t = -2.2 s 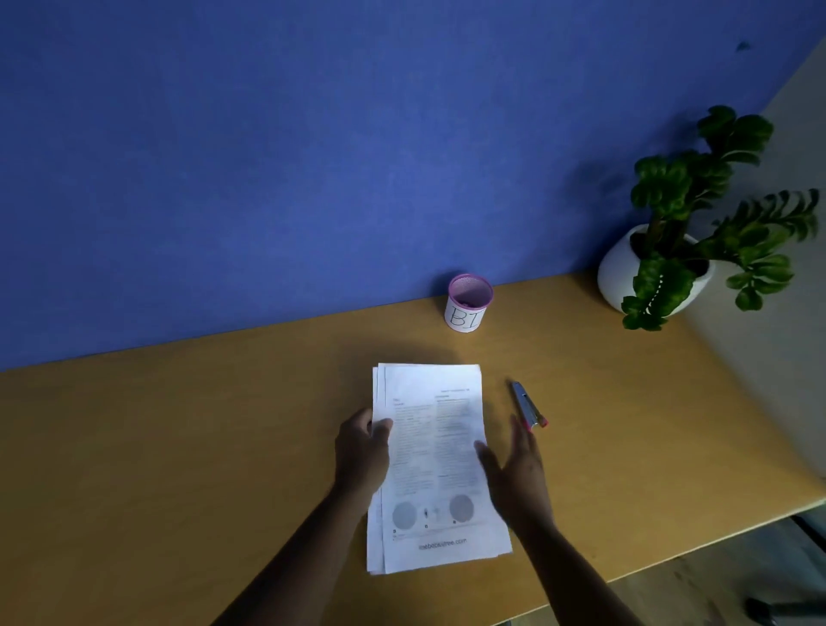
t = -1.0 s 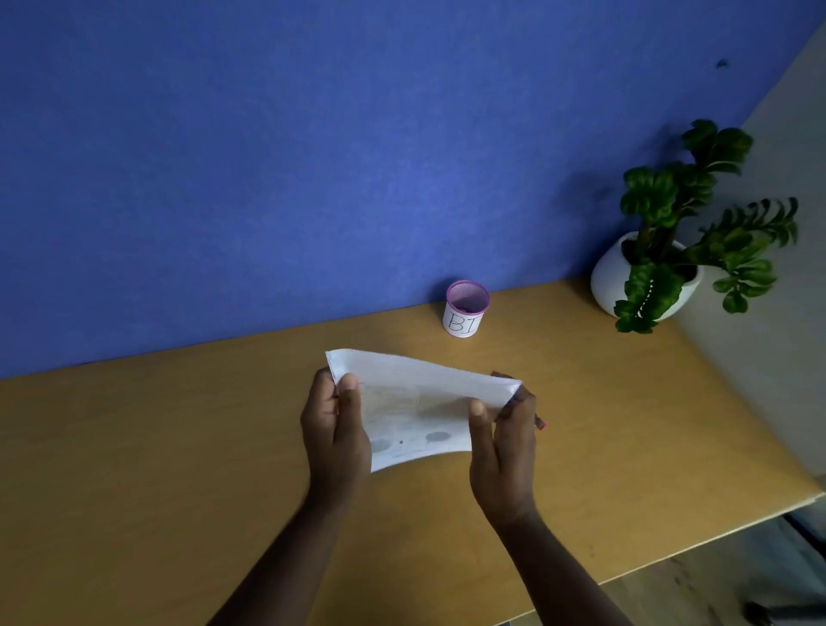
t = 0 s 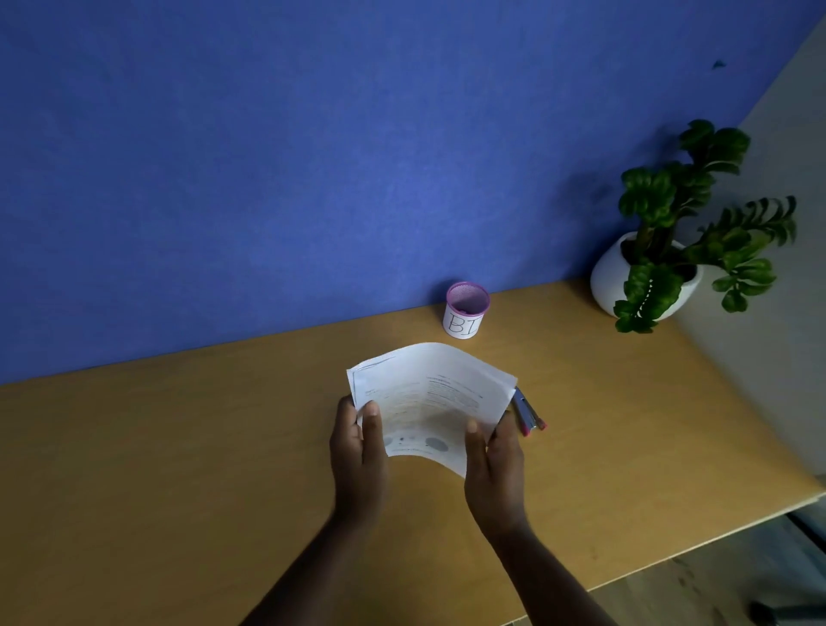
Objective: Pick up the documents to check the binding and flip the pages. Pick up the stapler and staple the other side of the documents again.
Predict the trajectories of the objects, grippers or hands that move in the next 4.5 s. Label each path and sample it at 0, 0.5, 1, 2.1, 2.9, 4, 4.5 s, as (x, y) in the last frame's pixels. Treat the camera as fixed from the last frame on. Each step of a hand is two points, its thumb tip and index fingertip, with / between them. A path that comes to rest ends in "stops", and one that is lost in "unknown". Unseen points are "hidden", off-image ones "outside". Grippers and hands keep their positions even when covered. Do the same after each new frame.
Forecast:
stack of printed documents: (426, 405) (428, 415) (435, 418) (470, 433) (434, 456) (417, 474) (441, 466)
small silver and pink stapler: (527, 412) (527, 412) (527, 412) (527, 412) (527, 412) (524, 375) (502, 352)
left hand: (367, 405)/(376, 395) (367, 407)/(382, 409) (375, 405)/(389, 416) (416, 364)/(424, 313) (389, 381)/(399, 398) (377, 400)/(389, 414) (403, 397)/(419, 410)
right hand: (474, 422)/(474, 408) (479, 425)/(476, 417) (475, 429)/(494, 403) (465, 332)/(450, 302) (533, 333)/(527, 330) (522, 383)/(529, 385) (487, 365)/(497, 340)

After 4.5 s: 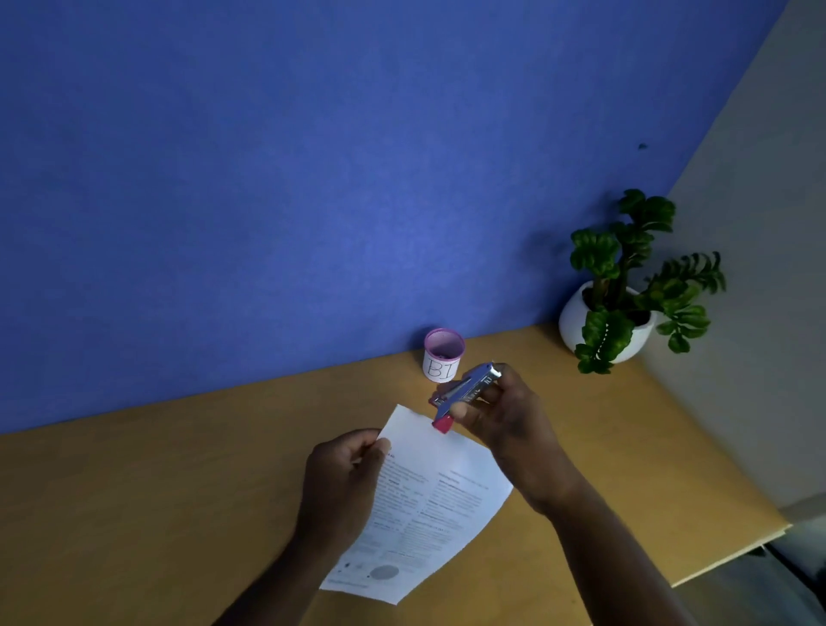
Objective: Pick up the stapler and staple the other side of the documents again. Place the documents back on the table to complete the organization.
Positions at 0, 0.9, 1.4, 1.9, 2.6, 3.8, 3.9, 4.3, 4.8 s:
stack of printed documents: (414, 506) (424, 541) (423, 541) (432, 540) (412, 503) (385, 437) (386, 431) (367, 391) (384, 427)
small silver and pink stapler: (465, 394) (460, 436) (461, 434) (464, 428) (520, 392) (502, 410) (502, 411) stops
left hand: (378, 439)/(394, 452) (407, 465)/(418, 486) (406, 460)/(421, 477) (416, 460)/(431, 474) (376, 437)/(389, 453) (356, 382)/(367, 378) (353, 379)/(363, 378) (307, 338)/(319, 338) (341, 454)/(350, 437)
right hand: (452, 406)/(461, 383) (454, 456)/(456, 423) (453, 450)/(454, 429) (447, 442)/(456, 423) (522, 391)/(535, 408) (500, 410)/(512, 409) (493, 394)/(494, 394) (430, 420)/(423, 418) (443, 450)/(433, 443)

